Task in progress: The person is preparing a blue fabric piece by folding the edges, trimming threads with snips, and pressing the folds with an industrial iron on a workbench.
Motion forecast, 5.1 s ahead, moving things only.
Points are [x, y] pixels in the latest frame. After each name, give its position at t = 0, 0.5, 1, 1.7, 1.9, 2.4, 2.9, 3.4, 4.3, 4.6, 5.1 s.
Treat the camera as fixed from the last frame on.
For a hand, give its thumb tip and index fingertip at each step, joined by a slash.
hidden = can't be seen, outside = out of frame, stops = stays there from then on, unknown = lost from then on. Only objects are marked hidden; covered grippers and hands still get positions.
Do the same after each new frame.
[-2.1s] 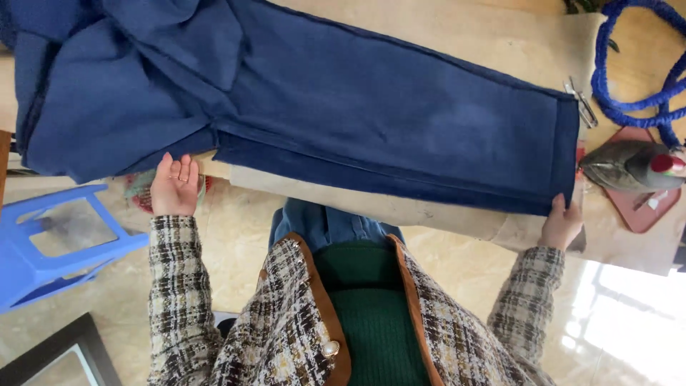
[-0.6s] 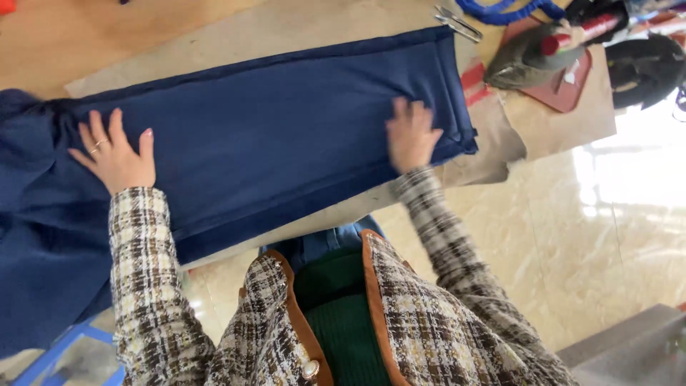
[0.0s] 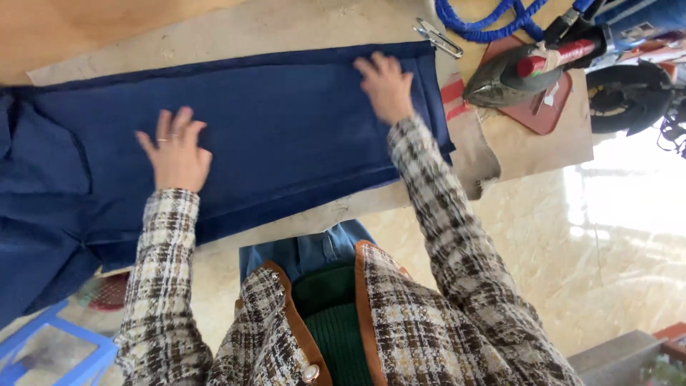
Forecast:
navy blue trousers: [182, 150] [196, 147] [214, 141] [221, 145] [219, 142] [212, 147] [190, 165] [182, 175] [153, 197] [163, 184] [171, 175]
left hand: [194, 153]/[194, 128] [176, 186]/[145, 168] [416, 176]/[422, 151] [399, 169]/[407, 161] [363, 181]/[372, 171] [247, 201]/[249, 199] [144, 285]/[132, 268] [114, 256]/[110, 261] [24, 291]/[47, 255] [56, 258]/[44, 261] [111, 250]/[114, 274]
right hand: [371, 79]/[364, 57] [456, 114]/[450, 97] [462, 165]/[462, 156] [464, 156]/[458, 149] [452, 160]/[455, 148] [450, 166]/[449, 153] [431, 179]/[420, 167] [460, 153]/[461, 147] [316, 184]/[310, 163] [313, 184]/[305, 162] [314, 191]/[313, 174]

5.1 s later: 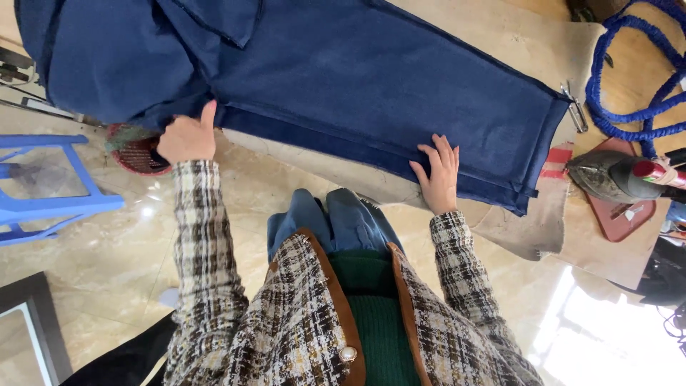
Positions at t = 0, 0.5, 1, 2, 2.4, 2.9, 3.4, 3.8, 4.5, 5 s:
navy blue trousers: [311, 70] [321, 64] [320, 70] [325, 74] [327, 65] [336, 66] [330, 67] [320, 63] [325, 66] [325, 66]
left hand: [213, 100]/[196, 123] [230, 48]/[218, 36] [319, 130]/[313, 99] [291, 129]/[284, 123] [356, 136]/[362, 103] [375, 158]/[373, 151] [377, 165]/[381, 156] [317, 89]/[311, 55] [414, 91]/[418, 57] [404, 70]/[396, 33]
right hand: [410, 160]/[420, 145] [426, 174]/[427, 163] [492, 195]/[494, 178] [508, 201]/[516, 196] [550, 186]/[544, 185] [553, 197]/[553, 187] [523, 209]/[522, 204] [466, 138]/[485, 120] [457, 106]/[475, 84] [532, 108]/[540, 86]

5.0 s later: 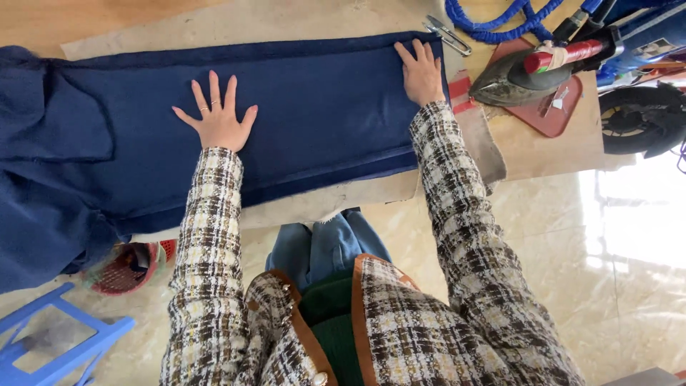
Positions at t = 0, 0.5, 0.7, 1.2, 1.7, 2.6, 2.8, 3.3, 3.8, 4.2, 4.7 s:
navy blue trousers: [204, 131] [204, 131] [204, 131] [210, 129] [215, 156] [264, 161] [260, 160] [283, 168] [285, 175] [309, 173] [355, 175]
left hand: [256, 105]/[232, 76] [279, 153]/[261, 118] [292, 189]/[278, 156] [360, 199]/[356, 168] [420, 177]/[421, 157] [396, 172]/[397, 188] [394, 178]/[399, 186] [391, 183]/[380, 178] [300, 186]/[296, 190] [342, 191]/[347, 195] [446, 173]/[441, 152]
right hand: [406, 64]/[399, 41] [408, 156]/[409, 134] [438, 177]/[444, 157] [457, 165]/[461, 161] [452, 161]/[458, 151] [462, 169]/[456, 168] [470, 156]/[466, 149] [445, 170]/[436, 160] [453, 173]/[443, 156] [452, 172]/[440, 160] [467, 181]/[459, 164]

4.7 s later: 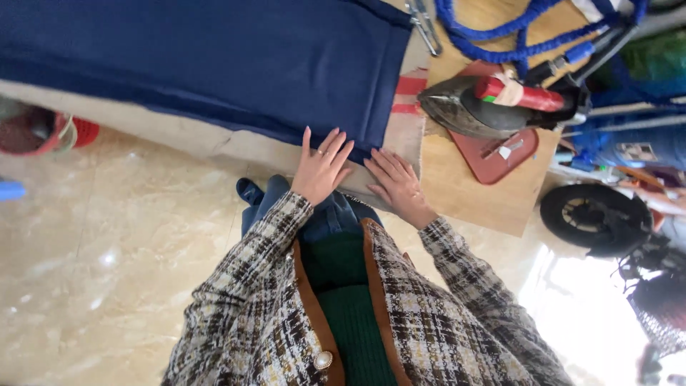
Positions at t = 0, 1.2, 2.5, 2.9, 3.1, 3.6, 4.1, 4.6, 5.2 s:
steam iron with red handle: [486, 105] [451, 109] [353, 108] [352, 111] [360, 125] [357, 104] [355, 104] [354, 105] [354, 137]
left hand: [353, 166]/[354, 140] [358, 175]/[364, 152] [246, 134]/[277, 116] [151, 119]/[171, 83] [130, 93]/[140, 77] [271, 122]/[277, 122] [291, 137]/[283, 146] [343, 152]/[342, 153] [220, 138]/[197, 134]
right hand: [369, 184]/[366, 160] [436, 106]/[462, 77] [327, 111]/[345, 73] [328, 114]/[350, 79] [335, 126]/[358, 96] [331, 100]/[357, 67] [329, 103]/[354, 68] [327, 103]/[353, 69] [325, 138]/[353, 117]

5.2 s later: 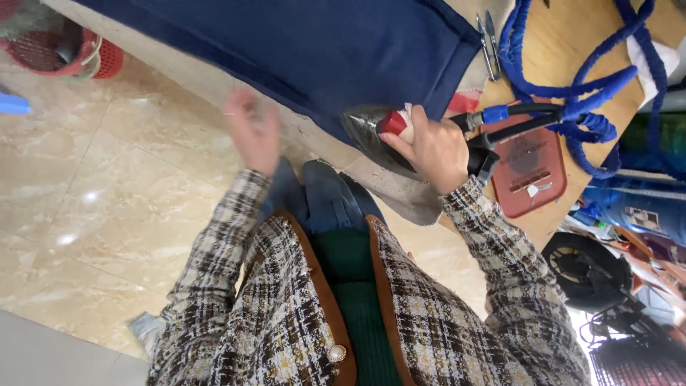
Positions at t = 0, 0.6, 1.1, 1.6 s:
navy blue trousers: [230, 16] [220, 5] outside outside
steam iron with red handle: [402, 139] [379, 123] [336, 93] [264, 57]
left hand: [272, 107]/[251, 97] [214, 55]/[203, 77] [203, 65]/[192, 49] [174, 55]/[151, 38]
right hand: [382, 135]/[415, 122] [359, 119]/[391, 99] [312, 90]/[345, 56] [234, 52]/[265, 14]

